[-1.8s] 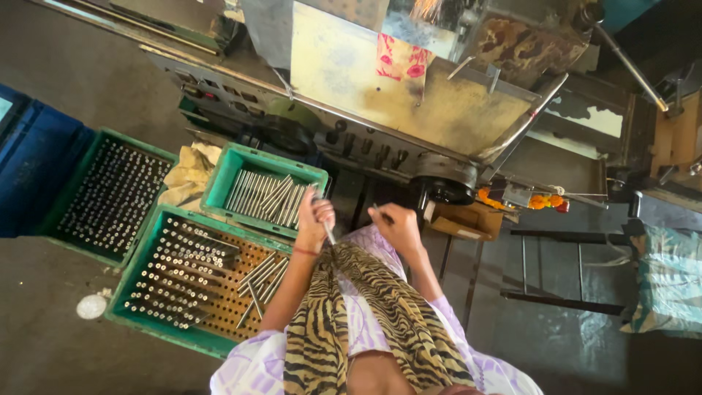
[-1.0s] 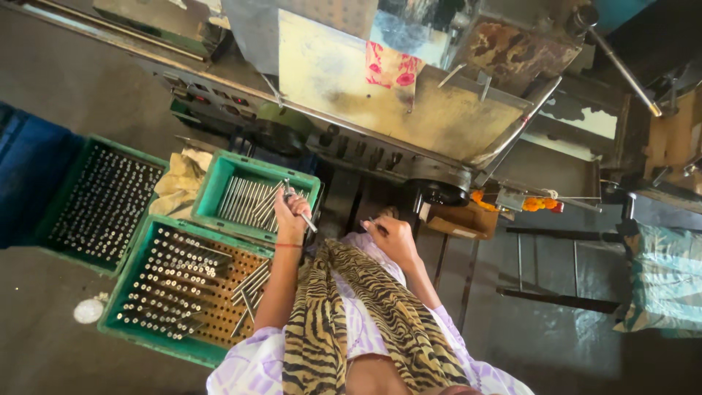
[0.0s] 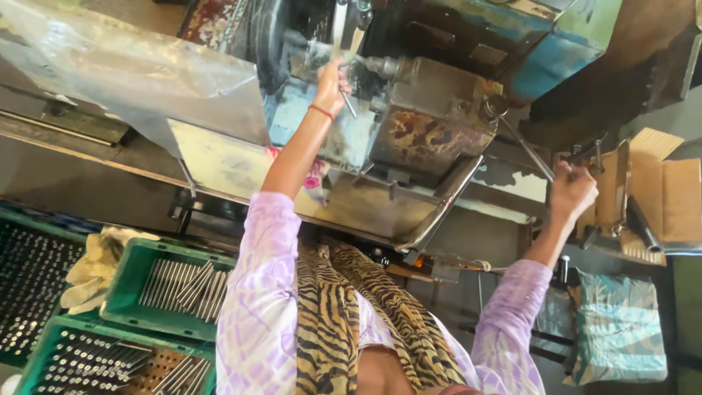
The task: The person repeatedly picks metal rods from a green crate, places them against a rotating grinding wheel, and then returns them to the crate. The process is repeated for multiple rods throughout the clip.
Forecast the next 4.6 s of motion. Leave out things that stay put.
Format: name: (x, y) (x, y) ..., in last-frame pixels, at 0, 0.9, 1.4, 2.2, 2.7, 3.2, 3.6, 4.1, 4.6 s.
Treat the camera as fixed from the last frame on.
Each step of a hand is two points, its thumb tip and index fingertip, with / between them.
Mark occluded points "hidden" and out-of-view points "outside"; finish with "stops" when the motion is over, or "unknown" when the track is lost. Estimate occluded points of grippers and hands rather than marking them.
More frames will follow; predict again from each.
steel rod: (344, 97) (341, 90) (341, 88) (341, 79) (355, 52) (334, 56) stops
steel rod: hidden hidden hidden (335, 63) (349, 51) (326, 57) (325, 54) (312, 52) (227, 213)
metal ring clamp with stem: (339, 66) hidden hidden (321, 52) (338, 32) (312, 45) (312, 42) hidden hidden
metal ring clamp with stem: hidden hidden hidden (318, 46) (328, 30) (302, 47) (302, 46) (309, 43) (228, 211)
left hand: (342, 46)/(338, 58) (339, 41)/(339, 47) (333, 50)/(331, 44) (338, 42)/(332, 39) (355, 28)/(340, 20) (331, 36)/(311, 31) (331, 32)/(310, 28) (325, 47)/(326, 53) (243, 205)/(227, 208)
right hand: (562, 158)/(568, 166) (577, 168)/(565, 183) (577, 169)/(564, 185) (573, 170)/(562, 187) (580, 164)/(570, 179) (580, 167)/(569, 180) (560, 182)/(567, 182) (461, 272)/(453, 275) (385, 250)/(381, 240)

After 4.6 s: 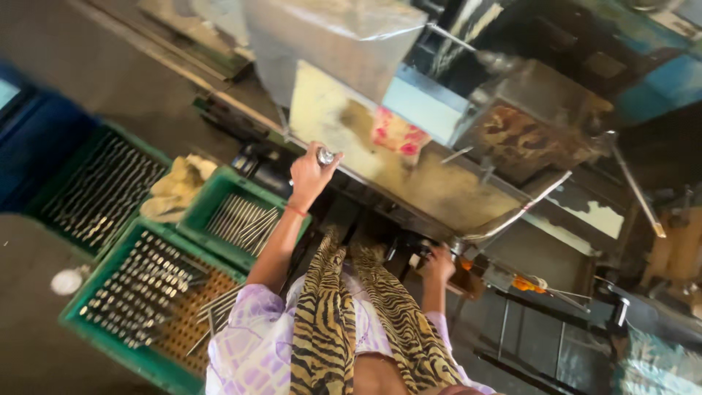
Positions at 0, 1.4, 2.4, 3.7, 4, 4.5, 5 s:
steel rod: (325, 158) (256, 237) hidden hidden hidden hidden hidden
steel rod: hidden hidden (172, 267) (297, 244) (302, 279) (286, 280) (303, 262)
metal ring clamp with stem: (326, 157) (249, 193) (340, 251) (305, 239) (313, 269) (303, 247) (310, 256)
small metal key: hidden hidden hidden hidden hidden (328, 253) (337, 267)
left hand: (341, 155)/(326, 154) (265, 229)/(260, 234) (180, 258)/(193, 263) (313, 245)/(307, 227) (313, 288)/(313, 269) (311, 253)/(311, 252) (329, 261)/(320, 255)
right hand: (449, 238)/(446, 229) (273, 201)/(274, 196) (353, 259)/(355, 257) (327, 253)/(327, 245) (337, 251)/(334, 264) (326, 251)/(335, 245) (334, 272)/(338, 258)

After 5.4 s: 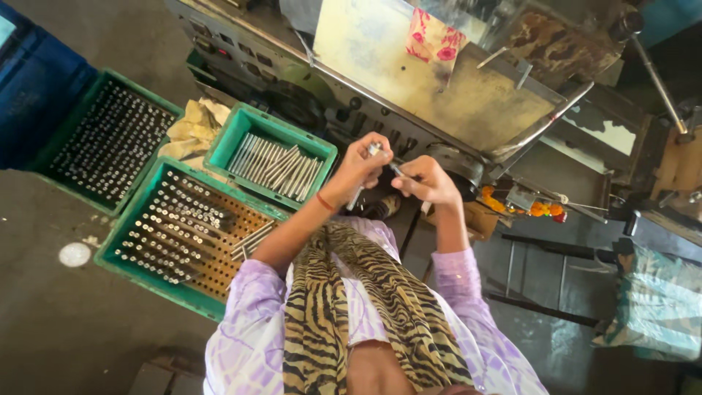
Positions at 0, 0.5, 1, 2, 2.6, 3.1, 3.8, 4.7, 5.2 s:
steel rod: (362, 179) (361, 190) (310, 197) (375, 102) outside outside outside outside outside
metal ring clamp with stem: (375, 149) (377, 162) (301, 175) (389, 65) outside hidden hidden outside outside
small metal key: (398, 172) (402, 181) (398, 199) (507, 125) hidden hidden hidden hidden hidden
long steel lever: (660, 86) (660, 86) (660, 86) (660, 86) (659, 70) (651, 77) stops
left hand: (389, 154)/(385, 151) (395, 165)/(386, 166) (296, 163)/(295, 180) (389, 57)/(382, 63) outside outside outside outside outside
right hand: (399, 182)/(411, 189) (408, 188)/(416, 203) (386, 194)/(399, 205) (498, 115)/(505, 130) (699, 78)/outside (700, 90)/(682, 107) stops

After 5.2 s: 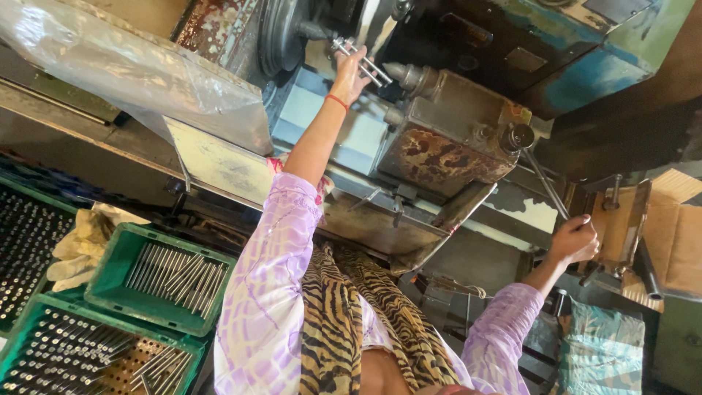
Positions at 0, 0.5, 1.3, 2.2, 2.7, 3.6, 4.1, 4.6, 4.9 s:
steel rod: (360, 68) (349, 66) (348, 58) (348, 55) (348, 58) (185, 252) (195, 274) (172, 310) (163, 318)
steel rod: (369, 64) (356, 61) (357, 53) (358, 54) (363, 54) hidden hidden hidden hidden
metal ring clamp with stem: (338, 46) (327, 48) (321, 45) (321, 44) (319, 45) (211, 232) (165, 277) (150, 316) (130, 326)
metal ring clamp with stem: (349, 45) (335, 44) (331, 41) (332, 42) (332, 41) hidden hidden hidden hidden
long steel lever: (547, 185) (547, 187) (544, 188) (548, 195) (548, 202) stops
small metal snap gauge: (397, 207) (397, 207) (397, 207) (397, 207) (397, 207) (400, 204) (204, 295) (171, 323) (180, 331)
left hand: (370, 38)/(355, 32) (356, 38)/(338, 29) (354, 29)/(330, 20) (351, 28)/(331, 23) (348, 13)/(332, 17) (221, 233)/(209, 239) (153, 266)/(152, 248) (143, 298)/(145, 284) (113, 309)/(121, 293)
right hand: (590, 212)/(578, 222) (590, 211)/(580, 219) (577, 215)/(570, 230) (566, 224)/(573, 234) (559, 250)/(587, 260) (392, 192)/(411, 200) (215, 280)/(215, 278) (173, 312)/(183, 310) (187, 316)/(196, 319)

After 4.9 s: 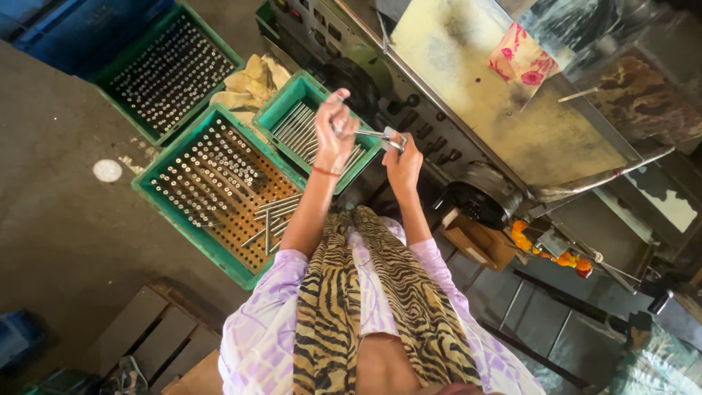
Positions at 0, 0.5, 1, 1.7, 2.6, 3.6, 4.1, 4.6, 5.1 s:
steel rod: (366, 133) (372, 132) (396, 138) (363, 113) (335, 132) hidden hidden hidden hidden
steel rod: hidden hidden hidden hidden hidden (262, 227) (310, 158) (408, 155) (431, 176)
metal ring clamp with stem: (338, 128) (339, 124) (368, 129) (366, 110) (338, 129) (435, 170) (430, 164) (431, 152) (435, 175)
small metal snap gauge: (394, 139) (400, 143) (392, 141) (621, 118) hidden hidden hidden (604, 118) (604, 118)
left hand: (337, 104)/(345, 95) (343, 101)/(346, 98) (371, 105)/(362, 117) (378, 114)/(363, 113) (355, 112)/(345, 134) (269, 217)/(266, 222) (319, 156)/(319, 154) (410, 156)/(412, 156) (437, 189)/(441, 168)
right hand: (393, 135)/(391, 146) (405, 138)/(405, 142) (391, 138)/(395, 139) (614, 105)/(631, 108) (365, 128)/(362, 123) (448, 183)/(448, 180) (441, 178)/(443, 174) (450, 171)/(448, 163) (452, 178)/(439, 179)

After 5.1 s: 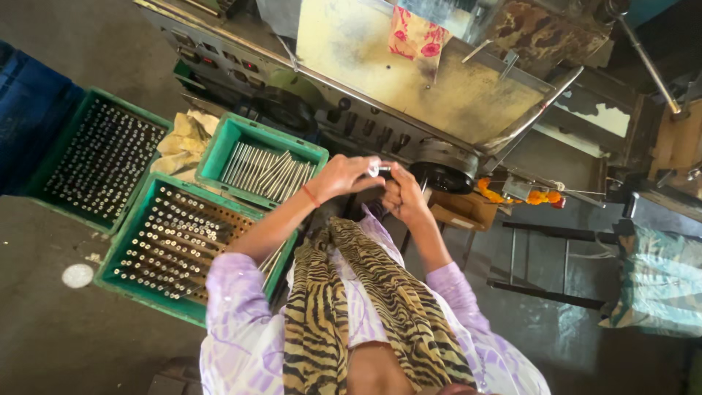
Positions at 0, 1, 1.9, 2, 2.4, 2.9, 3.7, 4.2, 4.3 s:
steel rod: (372, 170) (392, 145) (434, 103) (451, 90) outside outside outside outside outside
metal ring clamp with stem: (377, 168) (397, 140) (450, 81) (473, 61) outside outside outside outside outside
small metal key: hidden (424, 155) (472, 107) (492, 97) hidden hidden hidden hidden hidden
long steel lever: (650, 66) (650, 66) (650, 66) (650, 66) (651, 49) (632, 67) stops
left hand: (382, 180)/(378, 160) (417, 146)/(408, 143) (469, 88)/(461, 88) (495, 64)/(488, 62) outside outside outside outside outside
right hand: (396, 165)/(384, 170) (425, 153)/(423, 148) (478, 111)/(479, 123) (494, 107)/(494, 111) (676, 27)/(668, 33) (689, 64)/(673, 85) (698, 69)/(680, 87) stops

